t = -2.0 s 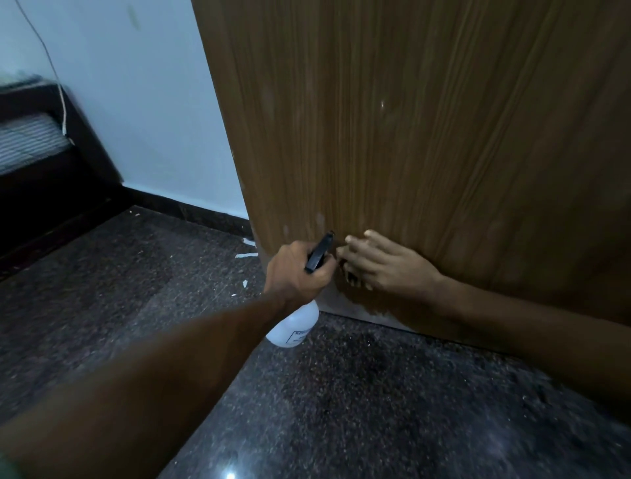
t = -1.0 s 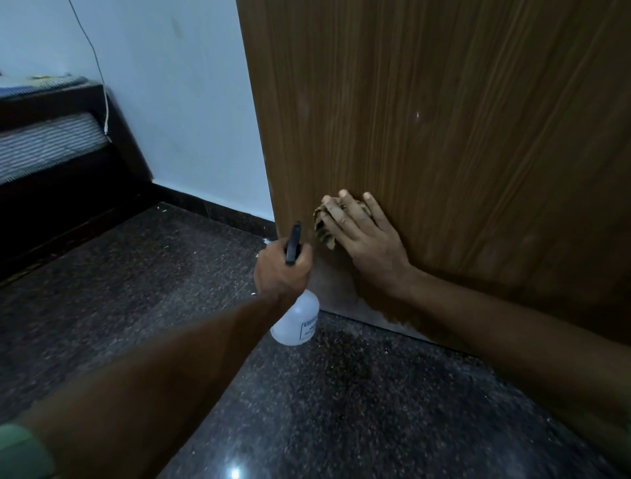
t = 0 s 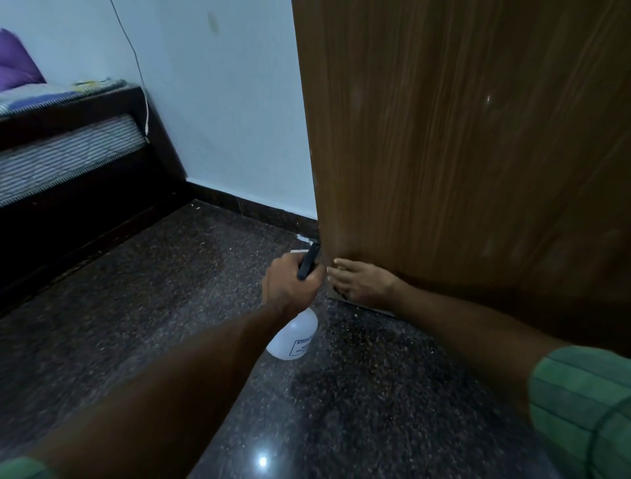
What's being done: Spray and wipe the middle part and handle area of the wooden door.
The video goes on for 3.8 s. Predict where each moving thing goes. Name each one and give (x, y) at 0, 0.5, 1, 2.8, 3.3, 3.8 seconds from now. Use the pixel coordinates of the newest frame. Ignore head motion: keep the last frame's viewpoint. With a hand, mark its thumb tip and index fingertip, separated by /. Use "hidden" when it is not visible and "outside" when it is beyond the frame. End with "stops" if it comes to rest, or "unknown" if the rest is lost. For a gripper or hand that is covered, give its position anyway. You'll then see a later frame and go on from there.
white spray bottle with black nozzle: (296, 318) (292, 331) (308, 336) (333, 314) (381, 305) (452, 293)
crumpled brown patterned cloth: (341, 286) (336, 293) (364, 309) hidden hidden (581, 273)
left hand: (322, 262)/(310, 282) (322, 280)/(309, 296) (340, 288)/(324, 302) (369, 264)/(351, 282) (422, 254)/(404, 269) (516, 237)/(495, 254)
right hand: (355, 285)/(335, 279) (342, 293)/(331, 282) (376, 308)/(357, 303) unknown

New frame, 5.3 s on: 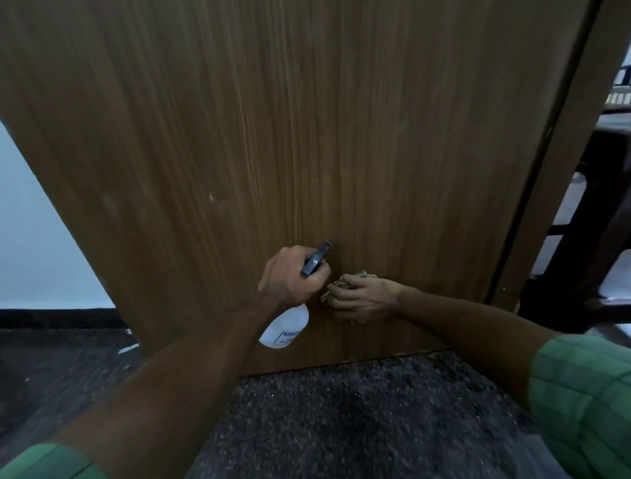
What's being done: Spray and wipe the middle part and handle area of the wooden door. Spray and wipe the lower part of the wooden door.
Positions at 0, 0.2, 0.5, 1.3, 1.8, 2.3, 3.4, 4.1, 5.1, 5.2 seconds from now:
white spray bottle with black nozzle: (289, 312) (292, 333) (303, 311) hidden hidden hidden hidden hidden hidden hidden
crumpled brown patterned cloth: hidden (336, 305) (347, 272) hidden hidden outside hidden hidden hidden hidden
brown wooden door with metal handle: (306, 138) (306, 138) (306, 138) (306, 138) (306, 138) (320, 14) outside hidden hidden hidden
left hand: (325, 265)/(315, 279) (320, 286)/(309, 299) (332, 260)/(322, 269) unknown

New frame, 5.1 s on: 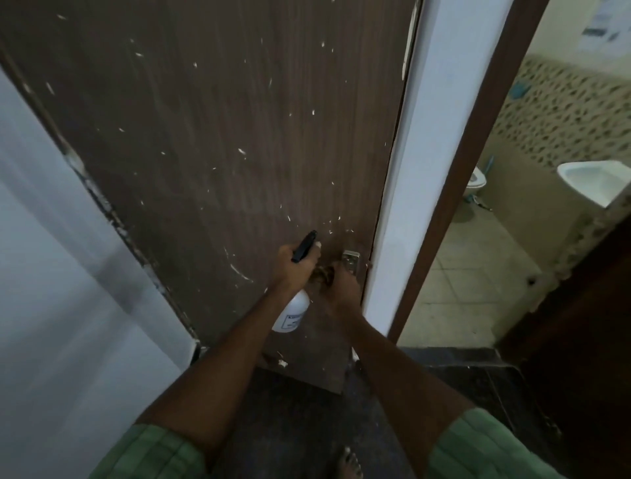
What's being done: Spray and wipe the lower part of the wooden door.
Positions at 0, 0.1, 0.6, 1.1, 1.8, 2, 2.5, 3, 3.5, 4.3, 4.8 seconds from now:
white spray bottle with black nozzle: (293, 301) (293, 286) (303, 247) (283, 228) (285, 79) (288, 30) outside outside outside outside outside
crumpled brown patterned cloth: (324, 276) (325, 267) (336, 230) (331, 218) (344, 11) outside outside outside outside outside outside
brown wooden door with metal handle: (251, 188) (252, 181) (258, 162) (242, 146) outside stops
left hand: (317, 245)/(317, 259) (322, 235)/(318, 250) (328, 211)/(319, 224) (315, 195)/(306, 206) outside/(314, 20) outside outside outside outside outside outside
right hand: (318, 279)/(325, 271) (324, 271)/(329, 261) (335, 234)/(339, 225) (334, 218)/(337, 213) (347, 4)/outside outside outside outside outside outside outside

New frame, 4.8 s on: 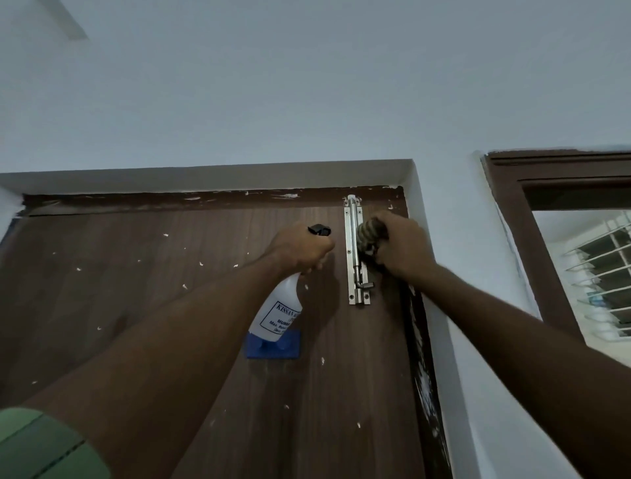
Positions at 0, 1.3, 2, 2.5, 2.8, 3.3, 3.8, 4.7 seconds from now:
white spray bottle with black nozzle: (280, 299) (240, 296) (189, 304) (145, 308) (135, 304) (120, 308) (98, 305) (63, 315)
crumpled brown patterned cloth: (371, 237) (303, 264) (291, 227) (274, 221) (243, 235) (200, 275) (203, 250) (195, 226)
left hand: (327, 241)/(323, 254) (289, 237)/(278, 253) (244, 242)/(235, 254) (209, 248)/(195, 257) (197, 245)/(185, 257) (181, 247)/(165, 260) (160, 244)/(146, 258) (133, 249)/(121, 261)
right hand: (384, 248)/(375, 234) (316, 274)/(292, 240) (297, 241)/(286, 206) (282, 235)/(269, 198) (250, 245)/(240, 208) (216, 280)/(189, 256) (216, 252)/(189, 230) (208, 230)/(189, 203)

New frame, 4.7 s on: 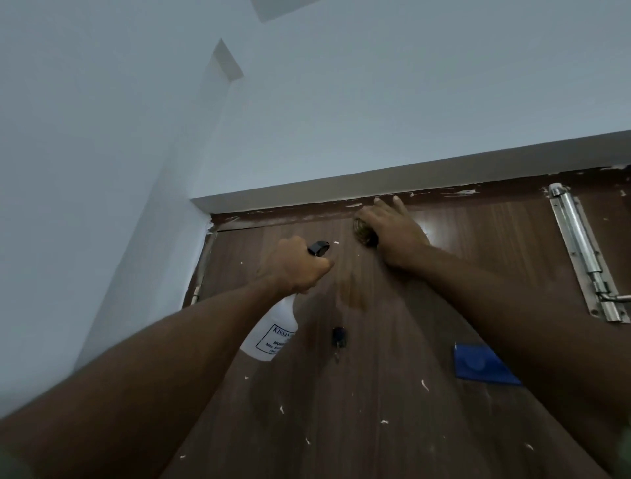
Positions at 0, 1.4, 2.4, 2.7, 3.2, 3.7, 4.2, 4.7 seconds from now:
white spray bottle with black nozzle: (274, 320) (207, 316) (178, 318) (171, 321) (159, 320) (160, 311) (161, 325) (150, 343)
crumpled brown patterned cloth: (365, 232) (284, 271) (253, 254) (253, 240) (221, 273) (217, 256) (225, 249) (213, 269)
left hand: (323, 257)/(313, 269) (256, 261)/(246, 273) (218, 259)/(211, 270) (213, 269)/(206, 280) (197, 263)/(194, 274) (191, 259)/(191, 270) (194, 271)/(195, 282) (184, 282)/(184, 295)
right hand: (378, 236)/(358, 210) (291, 273)/(271, 253) (252, 259)/(242, 234) (262, 245)/(247, 221) (225, 275)/(208, 253) (220, 256)/(206, 245) (233, 251)/(217, 234) (218, 279)/(206, 255)

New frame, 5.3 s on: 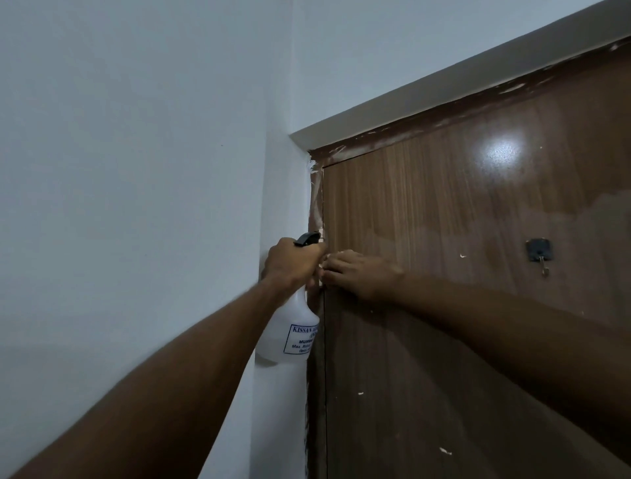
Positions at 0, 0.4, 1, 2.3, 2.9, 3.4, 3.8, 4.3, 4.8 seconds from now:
white spray bottle with black nozzle: (291, 318) (298, 325) (324, 349) (369, 319) (399, 322) (432, 307) (457, 314) (474, 298) (553, 283)
crumpled brown patterned cloth: (330, 272) (343, 276) (379, 257) (445, 231) (470, 240) (512, 221) (563, 234) (550, 240) outside
left hand: (321, 244)/(322, 262) (330, 253)/(330, 269) (363, 273)/(360, 292) (413, 242)/(405, 262) (444, 245)/(438, 265) (486, 236)/(481, 255) (514, 242)/(507, 264) (538, 209)/(534, 237) (630, 183)/outside
right hand: (340, 282)/(315, 265) (345, 286)/(322, 267) (391, 265)/(361, 252) (466, 238)/(428, 228) (493, 260)/(453, 246) (539, 232)/(484, 214) (605, 261)/(556, 221) (570, 263)/(534, 235) outside

